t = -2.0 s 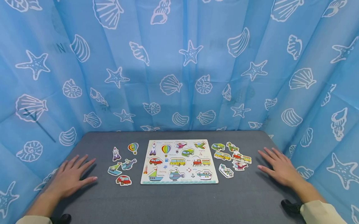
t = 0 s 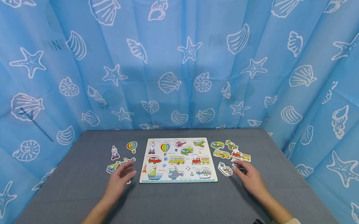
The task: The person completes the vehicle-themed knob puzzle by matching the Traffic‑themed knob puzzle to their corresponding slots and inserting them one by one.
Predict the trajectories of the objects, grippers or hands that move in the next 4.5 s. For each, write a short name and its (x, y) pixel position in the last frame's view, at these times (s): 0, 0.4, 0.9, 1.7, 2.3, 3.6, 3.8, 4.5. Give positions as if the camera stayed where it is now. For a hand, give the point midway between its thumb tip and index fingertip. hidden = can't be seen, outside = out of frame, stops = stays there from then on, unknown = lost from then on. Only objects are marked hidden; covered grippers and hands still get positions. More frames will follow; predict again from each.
white ship puzzle piece: (225, 169) (225, 169) (225, 169) (223, 169) (222, 169) (203, 173) stops
left hand: (138, 166) (144, 168) (151, 168) (153, 171) (153, 172) unknown
right hand: (236, 165) (231, 167) (228, 170) (227, 170) (226, 169) (207, 173) (206, 174) (204, 175)

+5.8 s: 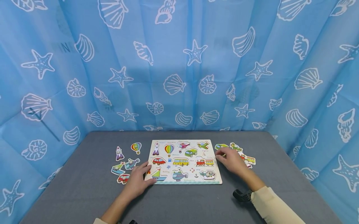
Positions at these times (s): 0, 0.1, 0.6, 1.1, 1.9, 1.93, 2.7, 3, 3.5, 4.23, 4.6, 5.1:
yellow bus puzzle piece: hidden hidden (222, 156) (223, 156) (218, 156) (217, 156) (203, 159) (197, 160) (189, 161) (179, 162) stops
right hand: (219, 156) (221, 155) (228, 155) (228, 156) (223, 156) (222, 156) (208, 158) (202, 159) (193, 161) (183, 161) stops

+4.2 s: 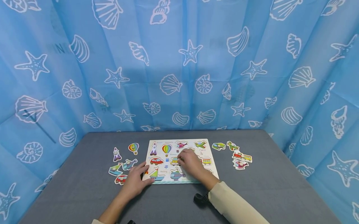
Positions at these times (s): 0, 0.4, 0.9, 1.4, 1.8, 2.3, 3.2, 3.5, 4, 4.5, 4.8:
green truck puzzle piece: (219, 146) (219, 146) (219, 146) (219, 146) (219, 146) (218, 146) (217, 146) (217, 146) (214, 144) (210, 143) (203, 144)
right hand: (181, 160) (179, 161) (179, 161) (187, 157) (199, 153) (213, 146) (221, 146) (221, 146) (219, 144) (214, 142) (208, 143)

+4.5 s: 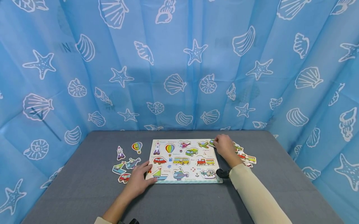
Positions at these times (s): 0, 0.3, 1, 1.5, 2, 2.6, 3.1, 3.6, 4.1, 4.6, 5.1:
green truck puzzle piece: (213, 143) (206, 144) (194, 150) (191, 151) stops
right hand: (217, 143) (211, 143) (198, 149) (194, 151) (193, 152) (193, 153) (195, 150) (212, 144) (226, 143) (236, 145) (240, 146)

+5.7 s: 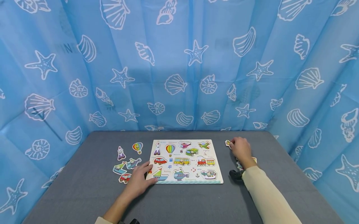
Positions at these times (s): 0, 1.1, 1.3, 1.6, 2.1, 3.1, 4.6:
green airplane puzzle piece: (231, 144) (208, 143) (205, 144) stops
right hand: (235, 144) (213, 142) (209, 143) (206, 144) (205, 144) (216, 147) (246, 166)

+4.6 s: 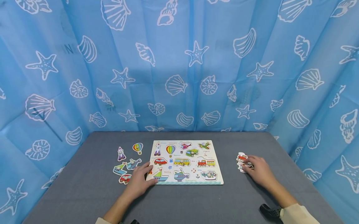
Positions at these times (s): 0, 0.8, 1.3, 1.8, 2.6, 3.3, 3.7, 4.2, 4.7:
pink helicopter puzzle piece: (243, 167) (242, 168) (234, 168) (221, 166) (203, 150) (193, 143) (189, 143) (186, 144) (184, 145)
right hand: (247, 166) (247, 169) (239, 169) (227, 166) (206, 150) (197, 143) (194, 143) (191, 144) (188, 145)

